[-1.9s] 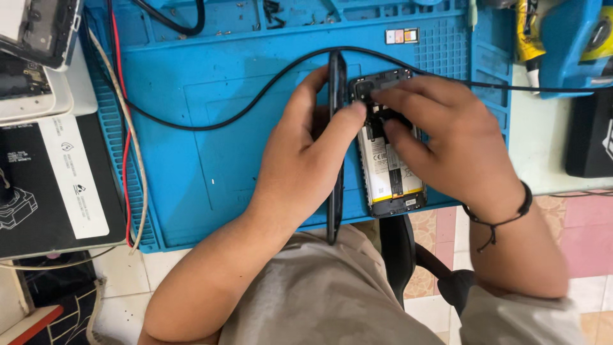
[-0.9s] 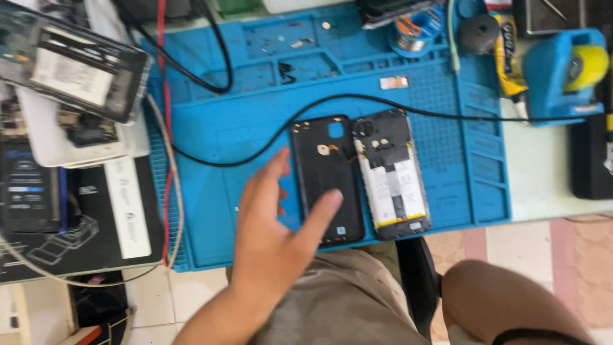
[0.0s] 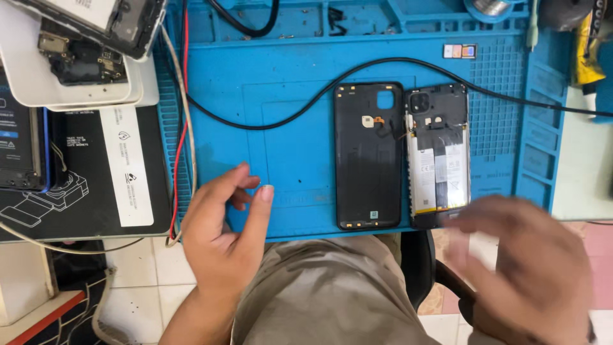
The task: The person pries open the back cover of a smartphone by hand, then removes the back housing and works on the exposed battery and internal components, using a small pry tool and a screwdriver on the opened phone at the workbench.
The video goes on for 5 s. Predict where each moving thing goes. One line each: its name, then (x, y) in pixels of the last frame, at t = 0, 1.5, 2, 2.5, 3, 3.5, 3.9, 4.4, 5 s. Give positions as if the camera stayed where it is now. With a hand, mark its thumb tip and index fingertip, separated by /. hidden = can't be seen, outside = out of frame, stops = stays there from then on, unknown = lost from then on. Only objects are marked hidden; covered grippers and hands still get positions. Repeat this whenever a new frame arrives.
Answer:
small gray precision screwdriver: hidden hidden hidden hidden hidden outside (430, 139) (388, 170) (411, 225)
left hand: (267, 193)/(244, 167) (283, 195)/(264, 176) (284, 196)/(264, 178) (288, 197)/(270, 179) (296, 198)/(277, 179) (297, 193)/(278, 174) (258, 190)/(242, 168) (280, 190)/(255, 162) (326, 271)/(300, 187)

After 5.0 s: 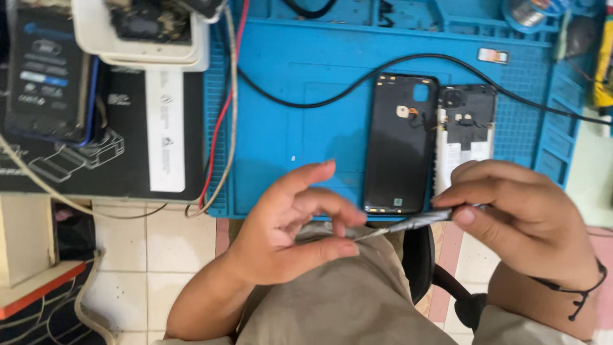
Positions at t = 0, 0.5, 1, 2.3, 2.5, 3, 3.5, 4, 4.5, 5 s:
small gray precision screwdriver: (426, 219) (420, 251) (438, 259) (501, 128) (498, 127) (480, 125) (484, 120) (516, 127) (505, 99) (503, 100)
left hand: (343, 256)/(331, 169) (345, 250)/(357, 241) (371, 260)/(387, 252) (419, 113)/(456, 58) (420, 114)/(455, 62) (424, 113)/(460, 66) (429, 112)/(462, 67) (434, 88)/(463, 44) (423, 107)/(483, 51) (425, 110)/(486, 55)
right hand: (459, 213)/(446, 202) (450, 257)/(448, 237) (461, 268)/(461, 245) (524, 137)/(527, 124) (518, 133)/(521, 122) (494, 144)/(502, 122) (489, 141)/(512, 118) (517, 145)/(535, 121) (505, 110)/(522, 88) (506, 114)/(522, 90)

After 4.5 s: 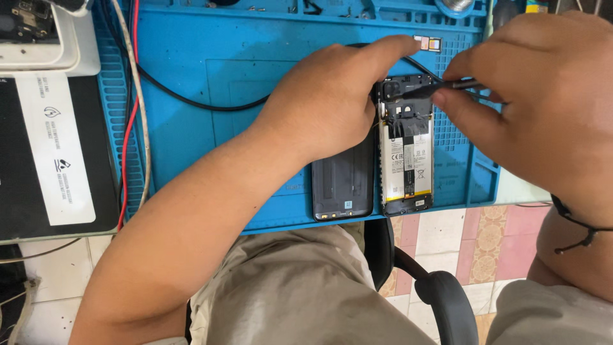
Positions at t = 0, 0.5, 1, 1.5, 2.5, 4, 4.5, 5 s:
small gray precision screwdriver: (441, 88) (440, 88) (416, 88) (431, 90) (457, 108) (481, 106) (478, 104) (491, 67)
left hand: (366, 98)/(417, 38) (368, 101)/(421, 42) (368, 99)/(411, 40) (369, 114)/(418, 33) (388, 138)/(412, 45) (389, 138)/(406, 53) stops
right hand: (442, 98)/(456, 76) (444, 102)/(456, 78) (428, 97)/(423, 69) (421, 109)/(432, 71) (468, 114)/(464, 100) (483, 116)/(484, 93) (470, 118)/(494, 93) (492, 67)/(510, 47)

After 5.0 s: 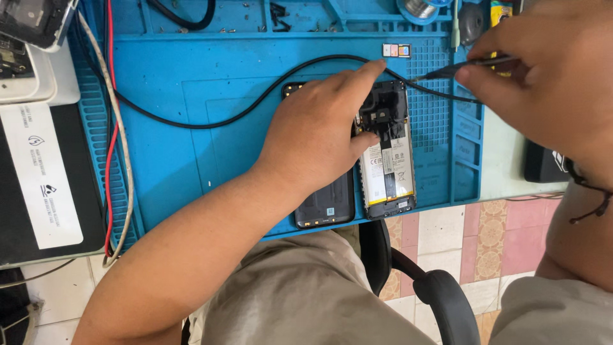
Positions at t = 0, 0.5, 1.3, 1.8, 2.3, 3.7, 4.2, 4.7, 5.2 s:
opened smartphone with yellow-edged white battery: (386, 149) (386, 149) (386, 149) (386, 149) (386, 149) (386, 149) (375, 143) (362, 127) (374, 136)
small gray precision screwdriver: (464, 68) (460, 69) (463, 61) (449, 62) (434, 66) (451, 179) (443, 168) (453, 180) (405, 175)
left hand: (373, 142)/(381, 59) (371, 143)/(379, 61) (372, 143)/(380, 61) (371, 143)/(380, 56) (371, 143)/(381, 54) (360, 225)/(365, 187) (355, 215)/(363, 167) (339, 201)/(333, 150) (365, 210)/(368, 171)
right hand: (465, 68)/(479, 48) (458, 69)/(471, 51) (453, 75)/(469, 48) (436, 69)/(454, 48) (419, 76)/(429, 50) (479, 190)/(451, 203) (478, 184)/(442, 175) (485, 199)/(463, 208) (435, 189)/(421, 191)

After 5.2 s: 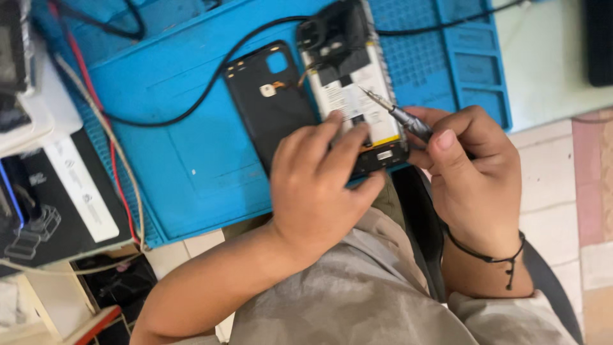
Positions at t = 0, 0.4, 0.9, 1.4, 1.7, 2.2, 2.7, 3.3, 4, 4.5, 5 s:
black phone back cover: (278, 115) (278, 115) (278, 115) (259, 106) (268, 110) (343, 102) (355, 97) (286, 117) stops
small gray precision screwdriver: (410, 122) (414, 120) (453, 116) (442, 146) (422, 146) (544, 111) (562, 151) (516, 125) (477, 15) (442, 13) (407, 21)
left hand: (375, 171)/(361, 127) (338, 170)/(315, 146) (273, 136)/(246, 76) (240, 109)/(221, 50) (263, 107)/(234, 45) (363, 55)/(352, 10) (377, 66)/(361, 15) (291, 132)/(274, 84) (249, 182)/(223, 172) (261, 195)/(234, 183) (267, 201)/(241, 188)
right hand: (447, 129)/(436, 136) (434, 125)/(438, 142) (481, 120)/(474, 132) (443, 149)/(456, 148) (433, 152)/(450, 150) (581, 136)/(576, 145) (568, 148)/(569, 146) (536, 130)/(549, 137) (529, 31)/(530, 11) (470, 5)/outside (441, 20)/(423, 1)

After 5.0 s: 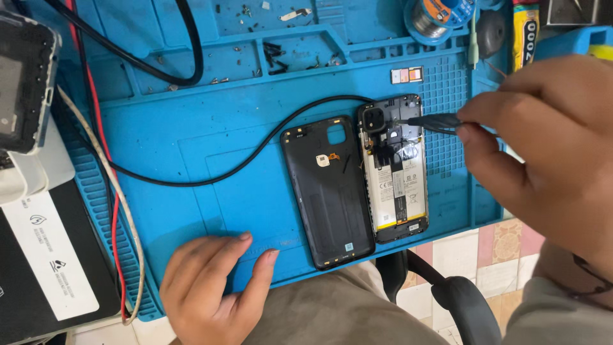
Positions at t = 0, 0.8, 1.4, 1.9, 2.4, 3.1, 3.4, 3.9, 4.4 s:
small gray precision screwdriver: (446, 122) (444, 116) (454, 136) (455, 133) (445, 132) (470, 128) (468, 129) (467, 129) (457, 131)
left hand: (267, 252)/(244, 240) (276, 250)/(253, 238) (278, 247)/(255, 235) (279, 245)/(256, 234) (278, 244)/(257, 234) (278, 244)/(255, 235) stops
right hand: (474, 128)/(470, 116) (462, 118)/(466, 94) (462, 147)/(479, 126) (467, 143)/(478, 124) (452, 145)/(477, 139) (471, 140)/(485, 117) (469, 138)/(479, 117) (470, 141)/(478, 118) (459, 150)/(478, 131)

